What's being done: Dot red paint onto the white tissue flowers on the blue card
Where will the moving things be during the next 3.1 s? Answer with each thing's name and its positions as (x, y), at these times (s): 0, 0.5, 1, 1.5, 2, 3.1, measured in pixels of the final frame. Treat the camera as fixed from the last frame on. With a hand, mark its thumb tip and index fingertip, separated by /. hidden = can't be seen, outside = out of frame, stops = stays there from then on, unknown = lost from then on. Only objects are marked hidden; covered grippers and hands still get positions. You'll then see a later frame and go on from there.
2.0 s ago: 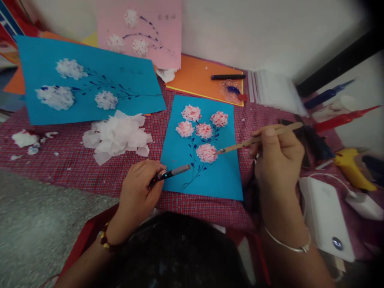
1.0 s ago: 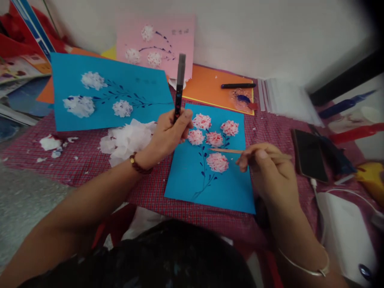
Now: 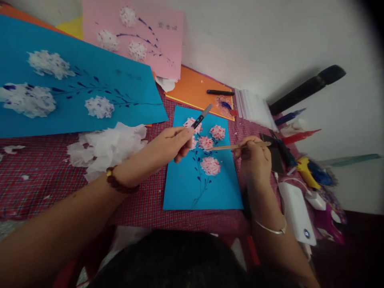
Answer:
wooden paintbrush: (240, 146) (233, 147) (242, 146) (236, 145) (246, 145) (246, 138)
black marker with grey cap: (199, 121) (202, 144) (201, 144) (203, 143) (201, 133) (197, 136)
left hand: (194, 130)/(189, 149) (200, 150)/(191, 162) (199, 151)/(191, 162) (198, 151)/(190, 161) (196, 142)/(192, 155) (202, 138)/(201, 143)
right hand: (247, 142)/(241, 145) (241, 142)/(234, 146) (249, 142)/(243, 145) (243, 141)/(236, 144) (258, 137)/(251, 143) (256, 144)/(247, 140)

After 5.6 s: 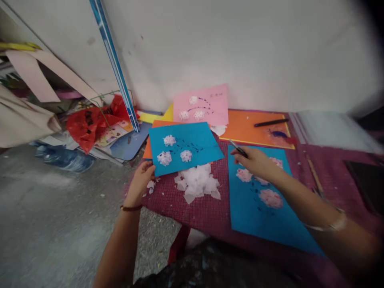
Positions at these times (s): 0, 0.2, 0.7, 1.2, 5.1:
black marker with grey cap: (239, 150) (220, 137) (216, 132) (215, 135) (236, 119)
stack of cards topped by a blue card with three white flowers: (184, 147) (184, 145) (181, 132) (179, 141) (187, 126)
right hand: (235, 156)/(233, 156) (216, 141)/(217, 139) (211, 136)/(212, 139) (212, 141)/(211, 143) (227, 130)/(225, 115)

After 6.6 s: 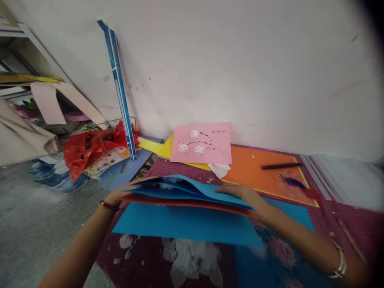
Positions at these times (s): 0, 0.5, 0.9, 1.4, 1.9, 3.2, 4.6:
black marker with grey cap: hidden (234, 157) (231, 152) (235, 155) (269, 156) (262, 173) (263, 175)
stack of cards topped by a blue card with three white flowers: (186, 198) (199, 149) (200, 147) stops
right hand: (231, 205)/(215, 192) (223, 155)/(223, 153) (223, 152)/(224, 153) (225, 155)/(228, 155) (267, 150)/(258, 157) (266, 173)/(267, 166) (246, 217)/(239, 214)

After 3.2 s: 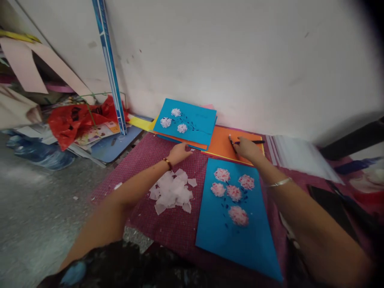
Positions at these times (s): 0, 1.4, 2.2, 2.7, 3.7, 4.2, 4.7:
left hand: (192, 150)/(189, 148) (160, 129)/(158, 126) (189, 149)/(188, 147) (127, 178)/(125, 181) (145, 169)/(142, 172) (142, 198)/(140, 199) (125, 196)/(124, 199)
right hand: (235, 145)/(238, 140) (212, 169)/(208, 169) (200, 149)/(199, 151) (157, 171)/(156, 173) unknown

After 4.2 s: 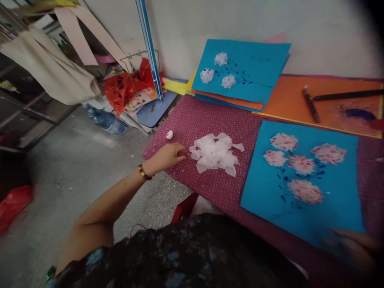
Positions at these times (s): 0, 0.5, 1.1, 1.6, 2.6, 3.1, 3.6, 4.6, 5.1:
pile of white tissue squares: (215, 154) (215, 154) (216, 151) (219, 139) (228, 139) (221, 139) (220, 138) (226, 140) (226, 140)
left hand: (184, 156)/(182, 158) (169, 153)/(168, 156) (204, 147)/(208, 148) (209, 139)/(214, 136) (214, 138)/(219, 137) (193, 151)/(195, 149) (202, 133)/(205, 131) (185, 156)/(185, 158) (183, 156)/(183, 159)

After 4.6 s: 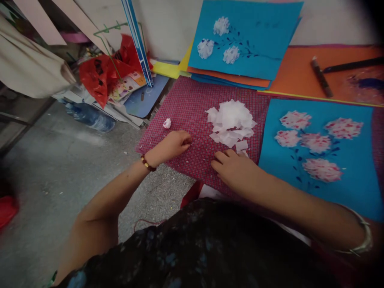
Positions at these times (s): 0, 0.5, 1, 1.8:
left hand: (188, 145)/(188, 148) (186, 145)/(186, 149) (186, 144)/(188, 146) (202, 145)/(204, 149)
right hand: (220, 171)/(215, 169) (233, 185)/(226, 184) (234, 189)/(226, 188) (231, 196)/(225, 190)

